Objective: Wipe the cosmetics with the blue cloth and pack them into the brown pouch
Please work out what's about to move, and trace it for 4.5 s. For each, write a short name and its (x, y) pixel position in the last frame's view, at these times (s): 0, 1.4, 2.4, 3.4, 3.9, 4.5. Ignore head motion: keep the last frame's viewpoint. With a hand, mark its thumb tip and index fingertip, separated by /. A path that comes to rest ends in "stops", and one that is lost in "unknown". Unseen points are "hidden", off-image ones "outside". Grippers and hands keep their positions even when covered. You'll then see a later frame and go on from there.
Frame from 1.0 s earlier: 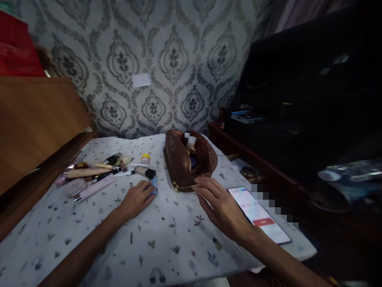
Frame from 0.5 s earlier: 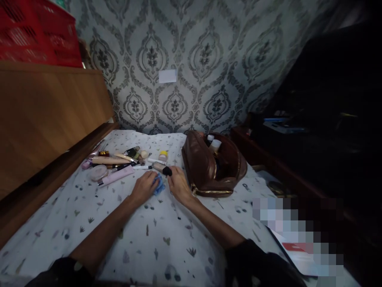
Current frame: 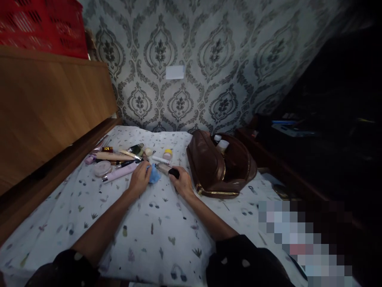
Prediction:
blue cloth: (153, 175) (166, 186) (169, 202) (173, 202) (162, 187) (164, 197)
foundation bottle with black cap: (168, 171) (177, 176) (181, 180) (179, 179) (176, 187) (179, 183)
left hand: (151, 167)/(152, 168) (167, 176)/(169, 174) (177, 192)/(176, 193) (177, 194)/(180, 193) (165, 175)/(166, 174) (171, 181)/(168, 179)
right hand: (171, 175)/(171, 168) (176, 178)/(175, 173) (182, 172)/(181, 176) (180, 175)/(180, 175) (175, 180)/(175, 181) (179, 177)/(177, 179)

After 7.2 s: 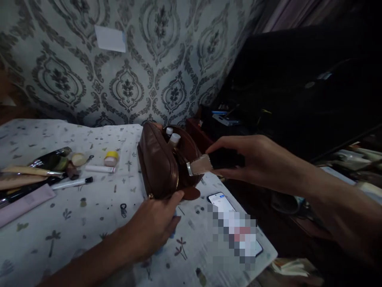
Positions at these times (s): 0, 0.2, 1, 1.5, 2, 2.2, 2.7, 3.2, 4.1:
foundation bottle with black cap: (209, 163) (210, 164) (184, 165) (186, 164) hidden hidden hidden hidden hidden
left hand: (176, 216)/(183, 194) (173, 214)/(183, 195) (170, 215)/(182, 195) stops
right hand: (211, 169)/(206, 156) (210, 169)/(204, 158) (190, 169)/(184, 164) (191, 167)/(187, 164) (189, 160)/(183, 158) (189, 162)/(184, 160) (192, 161)/(189, 163) stops

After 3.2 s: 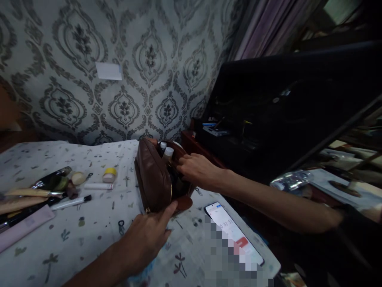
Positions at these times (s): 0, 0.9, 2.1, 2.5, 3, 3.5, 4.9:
blue cloth: (142, 273) (140, 272) (141, 273) (141, 273) (137, 274) (100, 257) (116, 212)
small jar with yellow lid: (109, 175) (109, 175) (109, 175) (109, 175) (109, 175) (109, 175) (125, 201)
left hand: (166, 230)/(176, 203) (164, 229)/(173, 200) (162, 231)/(173, 202) (162, 231)/(174, 203) (161, 233)/(171, 205) (112, 219)/(117, 215) (122, 205)/(120, 210)

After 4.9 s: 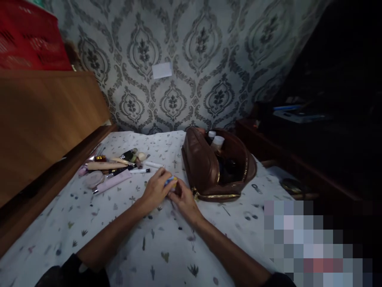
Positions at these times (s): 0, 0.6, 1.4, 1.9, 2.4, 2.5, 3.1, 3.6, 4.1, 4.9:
blue cloth: (169, 183) (154, 188) (157, 195) (160, 202) (157, 203) (155, 200) (157, 203) (154, 200) hidden hidden
small jar with yellow lid: (174, 181) (169, 187) (163, 192) (165, 189) (165, 191) (166, 190) (170, 182) (171, 186) (164, 187) (167, 186)
left hand: (174, 179)/(173, 183) (157, 170)/(157, 173) (164, 175)/(166, 177) (167, 178)/(169, 179) (165, 180)/(161, 183) (164, 178)/(161, 182) (158, 175)/(163, 183) (157, 185)/(164, 180) (169, 193)/(170, 185) (167, 191)/(170, 182)
right hand: (167, 192)/(168, 178) (162, 196)/(167, 183) (159, 204)/(163, 188) (159, 198)/(164, 182) (160, 200)/(163, 185) (161, 199)/(163, 184) (167, 190)/(171, 180) (165, 192)/(170, 182) (162, 199)/(166, 183) (164, 196)/(167, 185)

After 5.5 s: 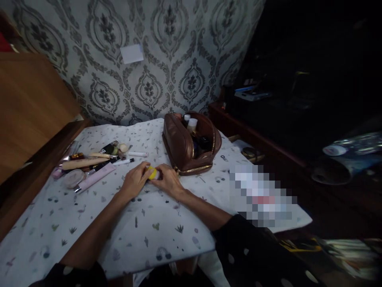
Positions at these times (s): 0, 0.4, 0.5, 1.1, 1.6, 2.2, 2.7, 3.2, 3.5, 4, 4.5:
small jar with yellow lid: (153, 173) (152, 171) (152, 171) (152, 168) (154, 170) (191, 139) (201, 145) (202, 153) (202, 157) (201, 156) (199, 154)
left hand: (150, 169)/(150, 167) (152, 174)/(153, 166) (153, 173)/(152, 169) (150, 171)/(153, 161) (152, 172)/(154, 163) (190, 140)/(190, 129) (200, 146)/(201, 142) (199, 154)/(200, 154) (198, 155)/(199, 155) (197, 154)/(199, 156) (187, 163)/(196, 165)
right hand: (150, 180)/(154, 173) (150, 178)/(154, 171) (149, 178)/(154, 170) (156, 164)/(156, 167) (158, 170)/(155, 166) (200, 141)/(197, 135) (207, 140)/(202, 137) (206, 137)/(201, 138) (209, 139)/(204, 135) (209, 142)/(203, 133) (213, 152)/(213, 155)

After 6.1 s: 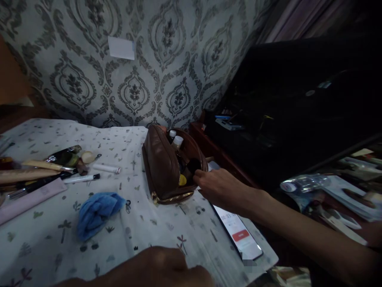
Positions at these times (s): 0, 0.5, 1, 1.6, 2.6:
blue cloth: (98, 214) (98, 214) (88, 195) hidden hidden
right hand: (204, 182)/(201, 187) (212, 187)/(202, 189) unknown

